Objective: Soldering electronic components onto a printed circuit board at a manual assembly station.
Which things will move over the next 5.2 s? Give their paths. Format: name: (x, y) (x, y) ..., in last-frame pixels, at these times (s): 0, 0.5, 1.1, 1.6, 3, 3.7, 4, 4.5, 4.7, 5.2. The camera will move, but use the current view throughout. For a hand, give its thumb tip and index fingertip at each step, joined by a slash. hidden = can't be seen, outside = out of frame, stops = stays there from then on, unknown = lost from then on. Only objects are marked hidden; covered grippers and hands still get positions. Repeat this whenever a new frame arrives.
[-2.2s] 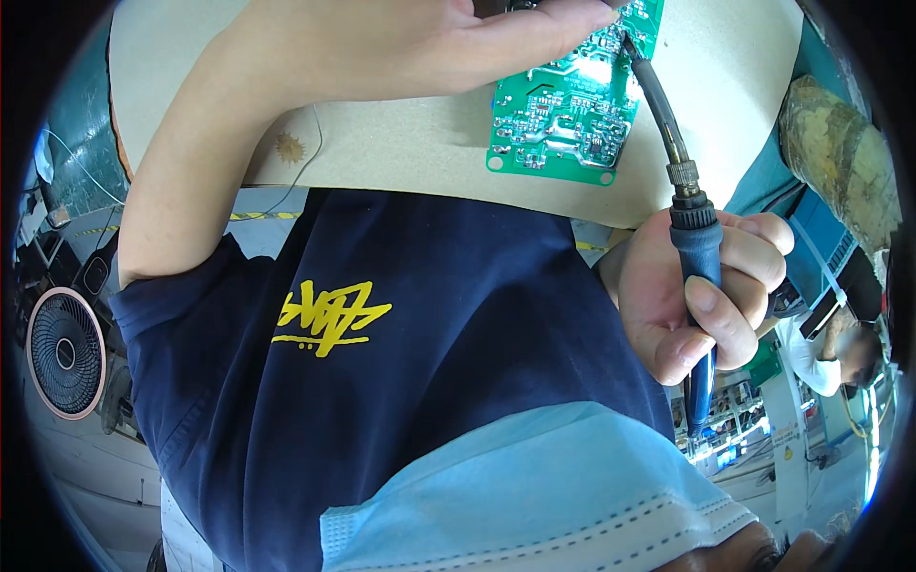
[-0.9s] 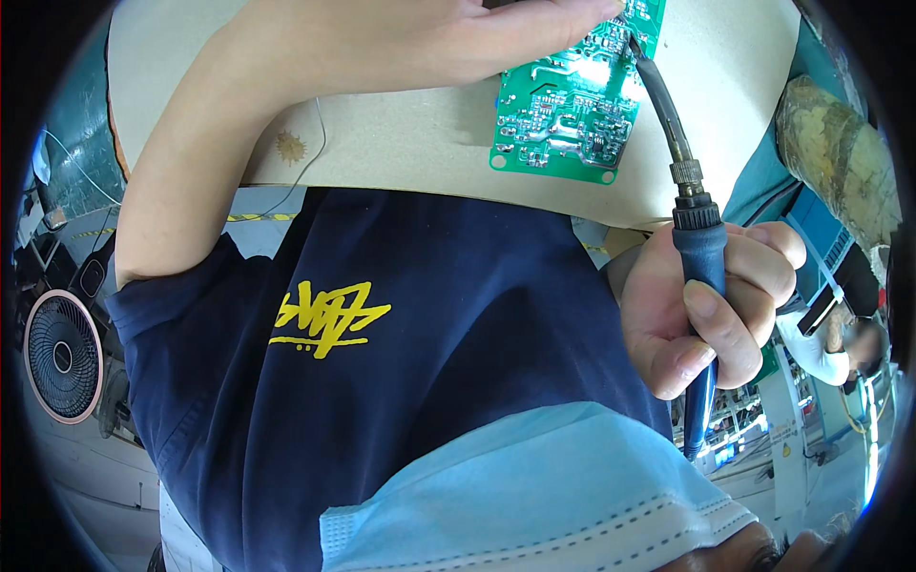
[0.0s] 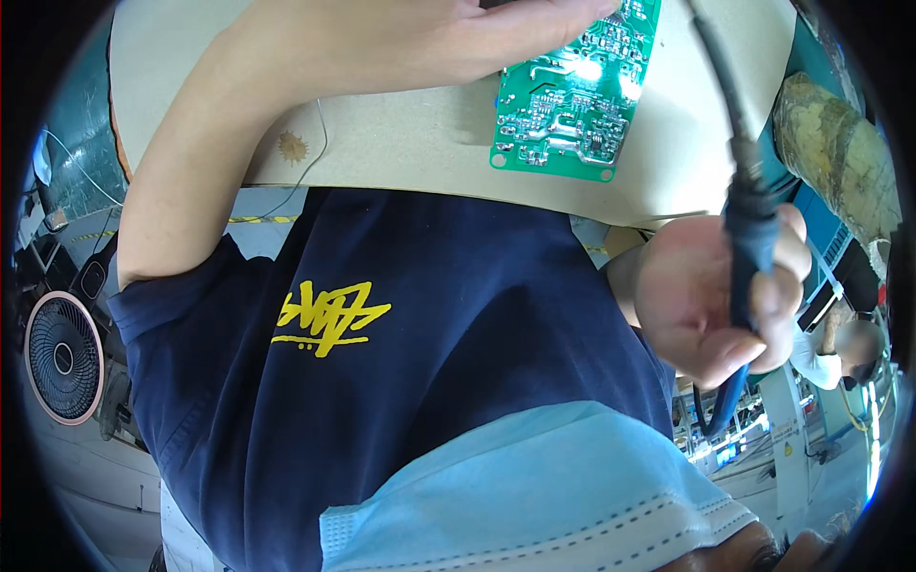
blue-handled soldering iron: (750, 222) (715, 89) (783, 100) (805, 140) (787, 102) (787, 86) (781, 82) (784, 95) (786, 91) (857, 307)
green circuit board: (578, 69) (521, 32) (481, 28) outside hidden hidden hidden hidden hidden hidden
thin silver solder wire: (323, 140) (305, 128) hidden hidden outside hidden hidden outside (266, 52) hidden
right hand: (735, 364)/(773, 292) (622, 213)/(694, 101) (760, 179)/(787, 110) (730, 163)/(795, 142) (746, 176)/(763, 123) (763, 169)/(763, 106) (762, 170)/(764, 108) (754, 163)/(758, 104) (769, 186)/(768, 110) (807, 309)/(846, 304)

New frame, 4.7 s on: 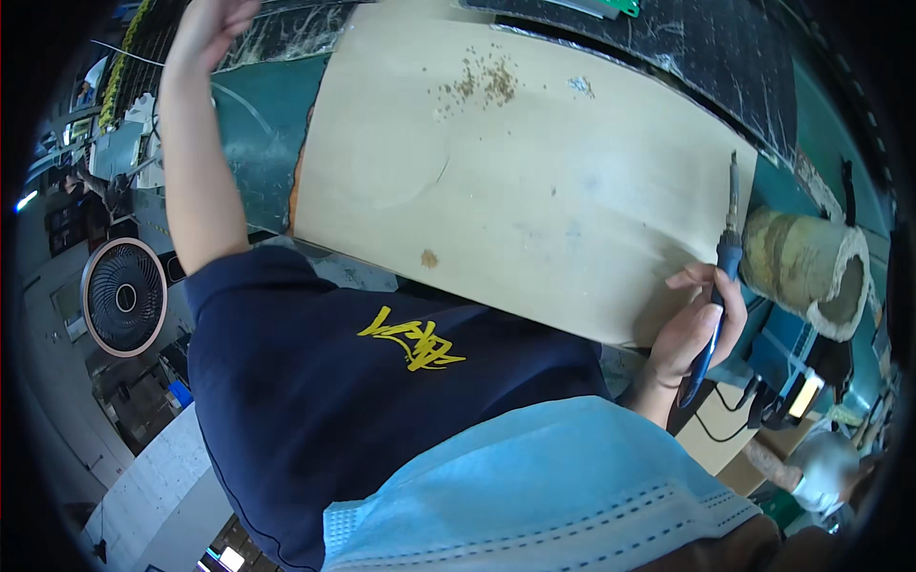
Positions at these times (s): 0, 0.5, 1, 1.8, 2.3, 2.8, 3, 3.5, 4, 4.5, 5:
blue-handled soldering iron: (728, 252) (802, 373) (750, 274) (688, 159) (660, 150) (651, 144) (654, 146) (662, 152) (656, 147) stops
green circuit board: hidden (453, 134) (595, 238) (595, 221) stops
thin silver solder wire: (429, 183) hidden hidden (431, 167) (440, 153) stops
left hand: outside (334, 160)/(388, 174) (550, 287)/(538, 293) (568, 76)/(568, 71) (575, 72)/(571, 68) (565, 71)/(563, 71) (568, 71)/(564, 69) (570, 72)/(566, 70) (567, 70)/(568, 67) (569, 70)/(569, 69) (561, 69)/(564, 68)
right hand: (714, 311)/(720, 267) (758, 387)/(794, 376) (723, 342)/(754, 297) (734, 204)/(718, 163) (696, 184)/(688, 156) (682, 179)/(678, 151) (684, 179)/(681, 155) (700, 206)/(684, 165) (692, 197)/(675, 160) stops

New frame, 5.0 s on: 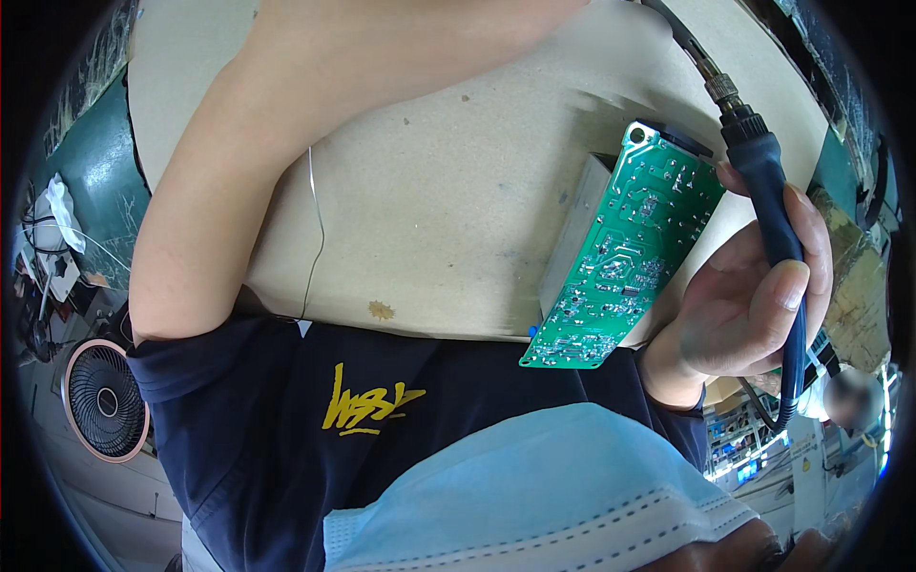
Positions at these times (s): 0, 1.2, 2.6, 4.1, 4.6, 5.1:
blue-handled soldering iron: (751, 146) (778, 175) (694, 378) (677, 375) stops
thin silver solder wire: (319, 219) (316, 226) (403, 371) (407, 361) stops
left hand: outside outside (619, 231)/(623, 233) (618, 251)/(630, 268) unknown
right hand: (802, 294)/(773, 176) (823, 320)/(816, 198) (684, 455)/(699, 422) (671, 452)/(684, 419) (670, 451)/(684, 417) (676, 453)/(688, 425)

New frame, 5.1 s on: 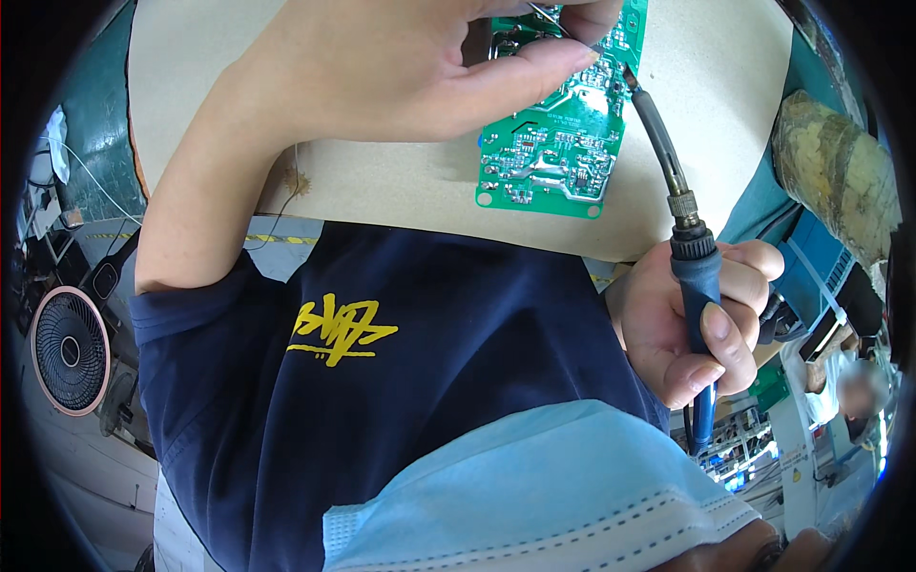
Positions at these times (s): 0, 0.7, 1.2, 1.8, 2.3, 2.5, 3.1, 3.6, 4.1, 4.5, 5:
blue-handled soldering iron: (694, 256) (701, 262) (688, 251) (685, 250) (685, 250) (685, 249) (692, 257) (677, 256) (670, 252) (677, 259) (674, 251)
right hand: (700, 383)/(714, 324) (702, 383)/(716, 325) (702, 387)/(711, 322) (700, 385)/(710, 316) (699, 384)/(712, 319) (700, 383)/(710, 318) (702, 385)/(712, 325) (680, 394)/(693, 326) (674, 389)/(683, 318) (676, 407)/(691, 333) (682, 388)/(693, 315)

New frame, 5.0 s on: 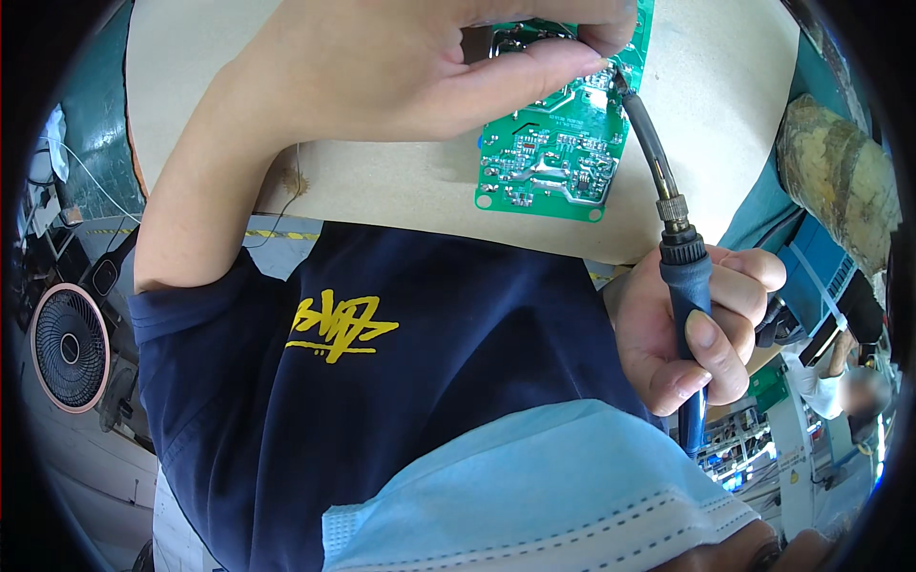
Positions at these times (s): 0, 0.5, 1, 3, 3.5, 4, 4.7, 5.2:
blue-handled soldering iron: (683, 259) (761, 245) (755, 142) (813, 194) (790, 145) (805, 144) (825, 284) (842, 340)
green circuit board: (567, 106) (567, 106) (553, 70) hidden hidden hidden hidden hidden
thin silver solder wire: (299, 174) (311, 162) hidden hidden outside outside (265, 94) (256, 98)
left hand: (569, 48)/(594, 40) outside (522, 7)/(424, 15) unknown
right hand: (686, 396)/(700, 325) (746, 379)/(777, 321) (671, 264)/(730, 144) (777, 303)/(813, 230) (758, 257)/(793, 183) (765, 280)/(805, 192) (760, 378)/(811, 306) (787, 383)/(828, 348)

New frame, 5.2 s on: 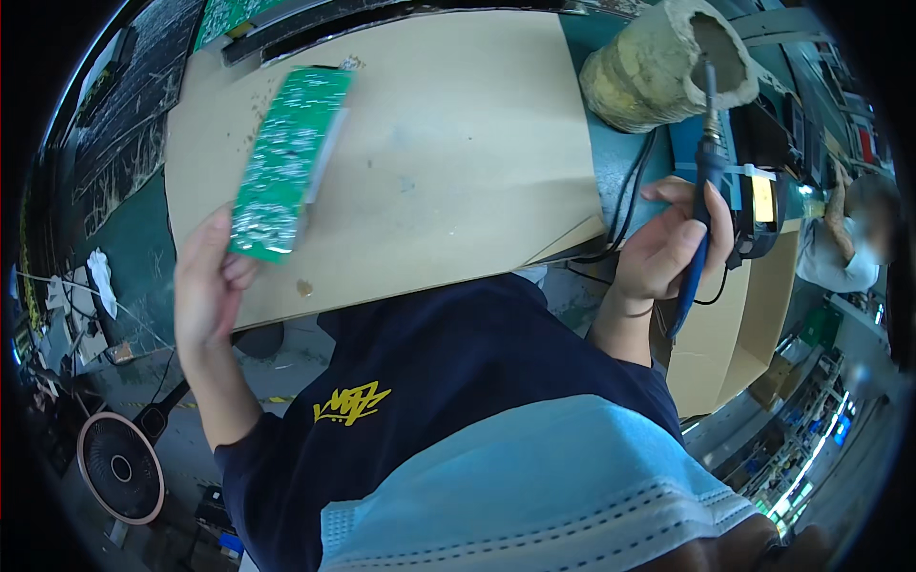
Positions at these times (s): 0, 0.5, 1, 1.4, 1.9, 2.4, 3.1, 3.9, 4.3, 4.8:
blue-handled soldering iron: (710, 163) (466, 93) (429, 118) (477, 47) (449, 56) (461, 60) (454, 61) (467, 57) (528, 90) (534, 180)
green circuit board: (291, 160) (414, 165) (405, 184) (415, 178) (415, 178) (415, 178) (415, 178) (415, 178) (415, 178) (376, 156)
thin silver solder wire: (271, 247) (266, 245) (258, 242) (260, 221) (251, 206) (256, 211) (253, 207) (255, 212) (244, 253) hidden
left hand: (218, 212)/(255, 202) (385, 242)/(386, 234) (310, 57)/(311, 51) (324, 54)/(321, 55) (319, 57)/(312, 60) (330, 63)/(323, 65) (333, 60)/(325, 63) (329, 57)/(322, 60) (347, 137)/(341, 120) (398, 259)/(399, 227)
right hand: (698, 232)/(711, 181) (445, 181)/(438, 129) (412, 208)/(403, 148) (550, 32)/(507, 23) (492, 53)/(474, 43) (521, 52)/(480, 39) (505, 57)/(481, 51) (528, 60)/(490, 43) (628, 124)/(546, 68) (623, 218)/(566, 178)

